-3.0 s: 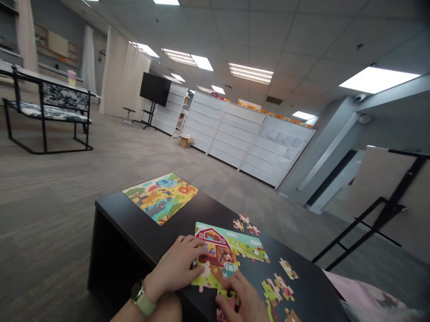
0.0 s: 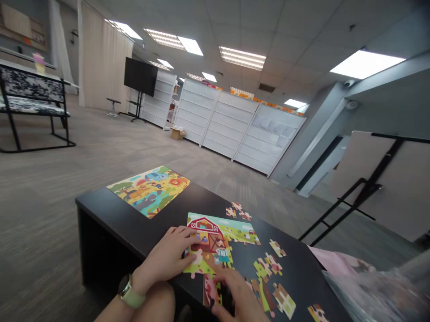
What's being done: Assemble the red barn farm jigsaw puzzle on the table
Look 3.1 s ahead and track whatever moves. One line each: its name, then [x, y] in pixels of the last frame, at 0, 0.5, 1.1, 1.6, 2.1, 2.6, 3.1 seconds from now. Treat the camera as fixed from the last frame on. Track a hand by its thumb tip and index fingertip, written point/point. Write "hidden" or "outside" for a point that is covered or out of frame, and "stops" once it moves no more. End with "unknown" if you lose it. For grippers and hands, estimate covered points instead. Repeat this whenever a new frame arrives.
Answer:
right hand: [224, 310]/[213, 286] [223, 302]/[212, 281] [225, 289]/[213, 293] [219, 301]/[209, 298] [215, 298]/[210, 303] [214, 297]/[208, 302] [208, 295]/[205, 298]

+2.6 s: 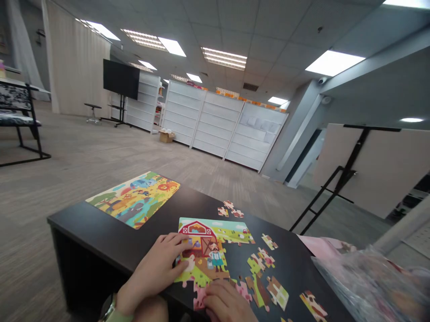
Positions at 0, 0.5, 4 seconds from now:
pink pig body puzzle piece: [200, 296] [199, 295] [219, 272]
cow-patterned puzzle piece: [223, 212] [223, 212] [278, 261]
cow-patterned puzzle piece: [228, 205] [228, 205] [284, 251]
right hand: [209, 301]/[203, 308] [203, 300]/[200, 303] [287, 256]/[279, 249]

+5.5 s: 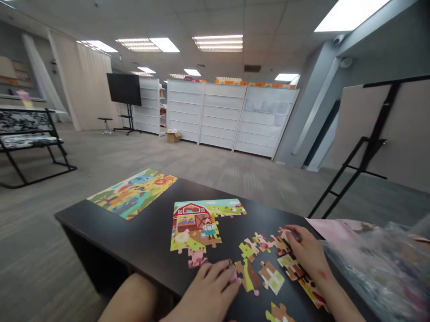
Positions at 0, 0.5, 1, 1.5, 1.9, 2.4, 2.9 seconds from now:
pink and brown pig puzzle piece: [232, 273] [221, 266] [214, 255] [216, 255] stops
left hand: [230, 317]/[237, 282] [217, 283]/[225, 271] [212, 268]/[217, 264] [199, 266]/[216, 256] [199, 268]/[211, 251] [198, 265]/[214, 246] [195, 269]/[216, 247]
right hand: [287, 232]/[284, 230] [288, 233]/[284, 232] [282, 235]/[277, 235] [222, 272]/[212, 252] [224, 263]/[214, 254] [223, 256]/[218, 256] [226, 262]/[216, 256]

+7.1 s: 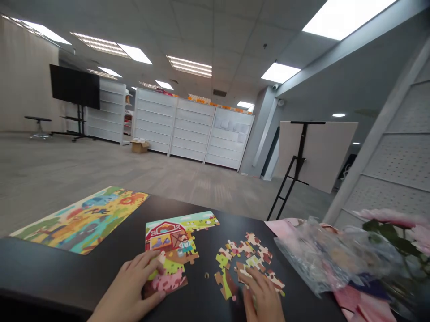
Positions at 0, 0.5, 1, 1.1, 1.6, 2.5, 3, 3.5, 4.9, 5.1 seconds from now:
green and brown path puzzle piece: [226, 284] [216, 295] [201, 310] [196, 290] [188, 269] [192, 277] stops
green puzzle piece with white fence post: hidden [256, 296] [256, 296] [256, 296] [256, 296] [256, 296] [259, 303] [236, 293] [194, 268] [191, 268]
left hand: [159, 289]/[163, 274] [158, 293]/[162, 275] [156, 293]/[162, 275] [156, 292]/[162, 274] [152, 294]/[162, 276] [188, 281]/[196, 274] [187, 287]/[195, 276] [188, 289]/[201, 272] [176, 292]/[188, 258] [176, 293]/[189, 256]

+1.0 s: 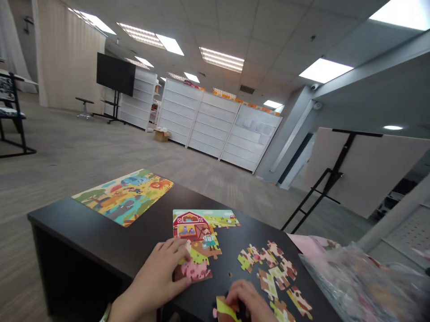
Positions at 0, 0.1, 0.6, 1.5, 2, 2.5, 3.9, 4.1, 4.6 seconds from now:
green and brown path puzzle piece: [226, 309] [221, 288] [213, 265] [218, 274] stops
green puzzle piece with white fence post: [282, 312] [282, 312] [282, 312] [282, 312] [286, 321] [262, 303] [222, 266] [219, 266] [228, 266]
left hand: [184, 279]/[189, 264] [184, 279]/[190, 263] [181, 280]/[189, 265] [212, 276]/[219, 272] [210, 281]/[218, 273] [215, 285]/[227, 271] [201, 284]/[212, 254] [202, 285]/[213, 252] [203, 279]/[213, 271]
right hand: [230, 316]/[226, 303] [228, 304]/[222, 285] [220, 274]/[214, 273] [308, 266]/[311, 253] outside/[291, 308] [262, 308]/[252, 289] [228, 281]/[215, 266] [225, 280]/[215, 268] [235, 278]/[225, 261]

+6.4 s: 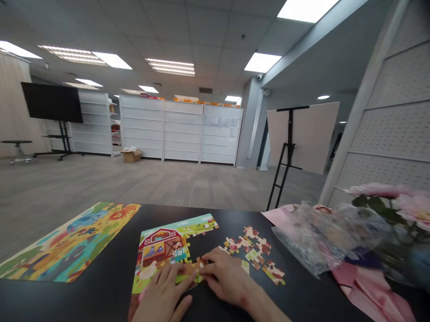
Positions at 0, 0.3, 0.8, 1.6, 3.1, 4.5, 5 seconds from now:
green puzzle piece with white fence post: [199, 272] [195, 286] stops
lime green puzzle piece: [222, 253] [222, 253] [222, 253] [220, 255] [192, 265] stops
pink and yellow puzzle piece: [232, 245] [232, 245] [232, 245] [232, 245] [232, 245] [225, 250] [219, 251]
left hand: [187, 296]/[197, 275] [187, 297]/[198, 279] [184, 291]/[184, 297] [183, 295]/[192, 238] [185, 267]/[190, 261] [183, 268]/[193, 243] [183, 270]/[193, 244]
right hand: [206, 281]/[195, 277] [230, 306]/[221, 286] [280, 281]/[274, 273] [225, 268]/[218, 251] [196, 259]/[194, 264] [234, 255]/[225, 248] [227, 258]/[222, 250]

